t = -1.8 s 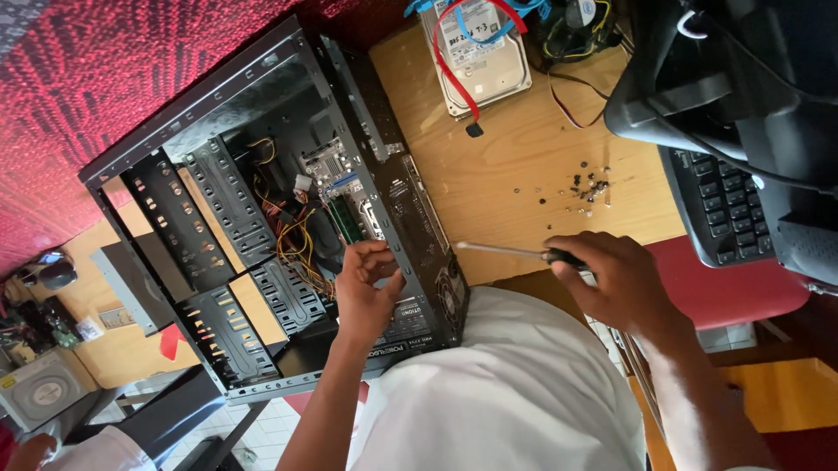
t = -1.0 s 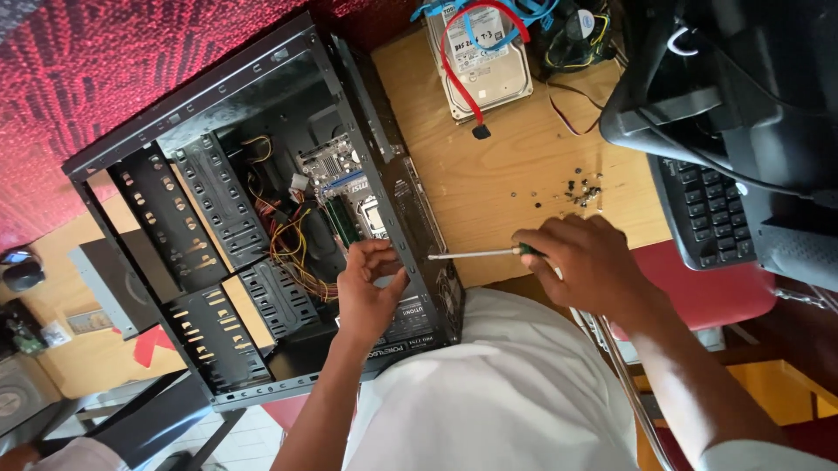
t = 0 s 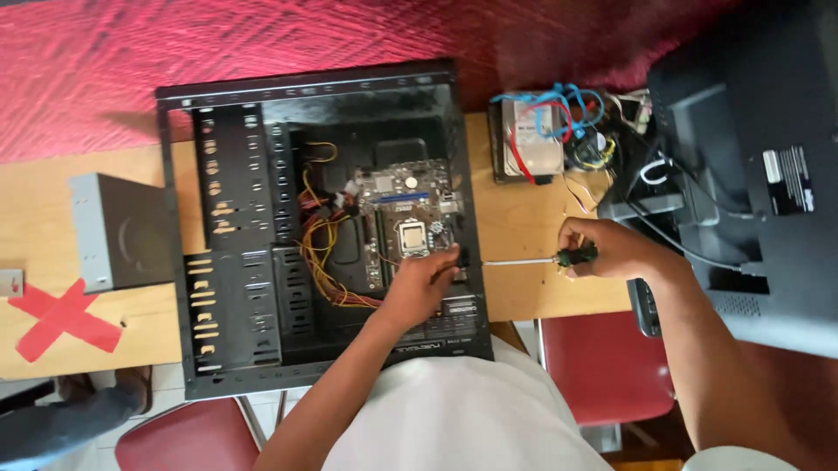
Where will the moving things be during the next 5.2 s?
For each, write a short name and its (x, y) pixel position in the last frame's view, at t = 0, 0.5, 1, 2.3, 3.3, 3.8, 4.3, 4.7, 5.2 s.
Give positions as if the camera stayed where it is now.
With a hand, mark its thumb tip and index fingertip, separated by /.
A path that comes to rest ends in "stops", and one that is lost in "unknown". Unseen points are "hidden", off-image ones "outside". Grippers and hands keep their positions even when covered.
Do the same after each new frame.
left hand: (453, 272)/(459, 256) (449, 268)/(456, 253) (450, 270)/(458, 252) (497, 310)/(453, 241) stops
right hand: (569, 276)/(564, 251) (568, 272)/(555, 267) (577, 272)/(568, 248) (576, 272)/(566, 256) (571, 276)/(556, 252) (569, 291)/(553, 250) (572, 279)/(558, 245) (576, 269)/(568, 258) (576, 286)/(571, 259)

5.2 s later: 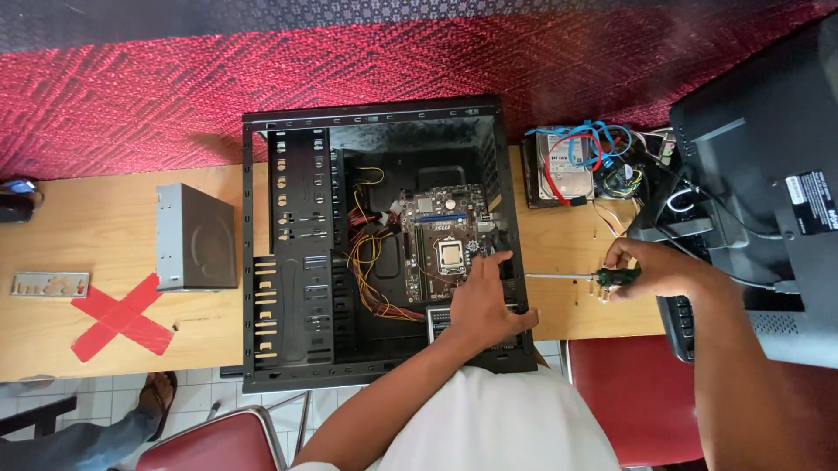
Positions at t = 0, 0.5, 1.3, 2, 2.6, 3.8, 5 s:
right hand: (615, 300)/(607, 275) (610, 293)/(609, 272) (611, 287)/(605, 260) (607, 266)/(605, 273) (614, 294)/(599, 267) (613, 287)/(597, 253) (615, 273)/(606, 248)

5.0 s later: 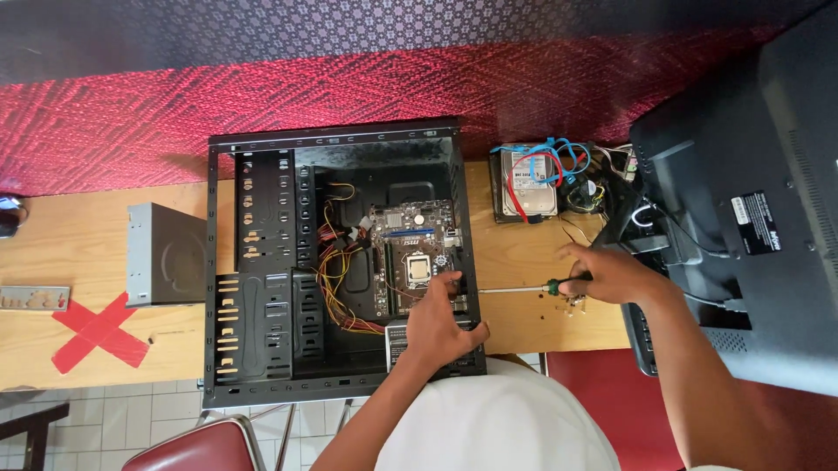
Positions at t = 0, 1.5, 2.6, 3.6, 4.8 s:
right hand: (564, 288)/(559, 263) (558, 306)/(551, 290) (551, 292)/(546, 288) (557, 297)/(551, 272) (558, 294)/(556, 290)

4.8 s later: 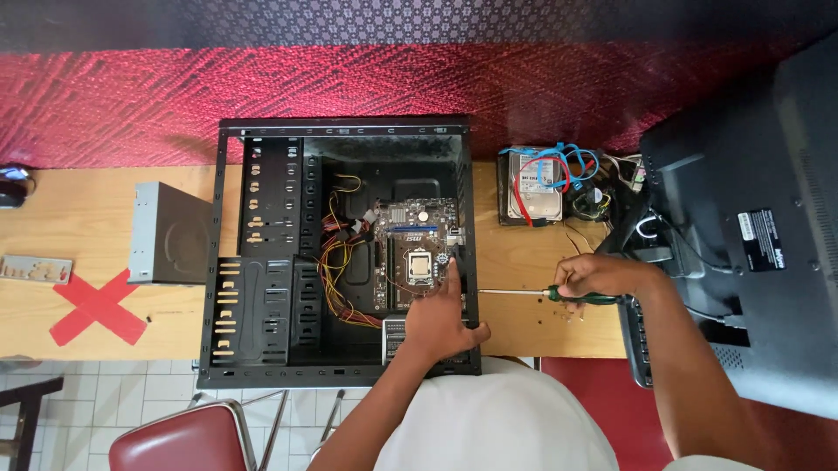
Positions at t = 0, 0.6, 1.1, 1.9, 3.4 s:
green-handled screwdriver: (549, 293) (516, 269) (485, 294) (478, 314) hidden
left hand: (484, 332)/(452, 263) (471, 315)/(443, 247) (462, 293)/(460, 218) (377, 311)/(375, 286) (363, 298)/(359, 301)
right hand: (559, 298)/(557, 294) (515, 290)/(525, 277) (481, 305)/(494, 297) (462, 256)/(478, 230) (453, 258)/(445, 237)

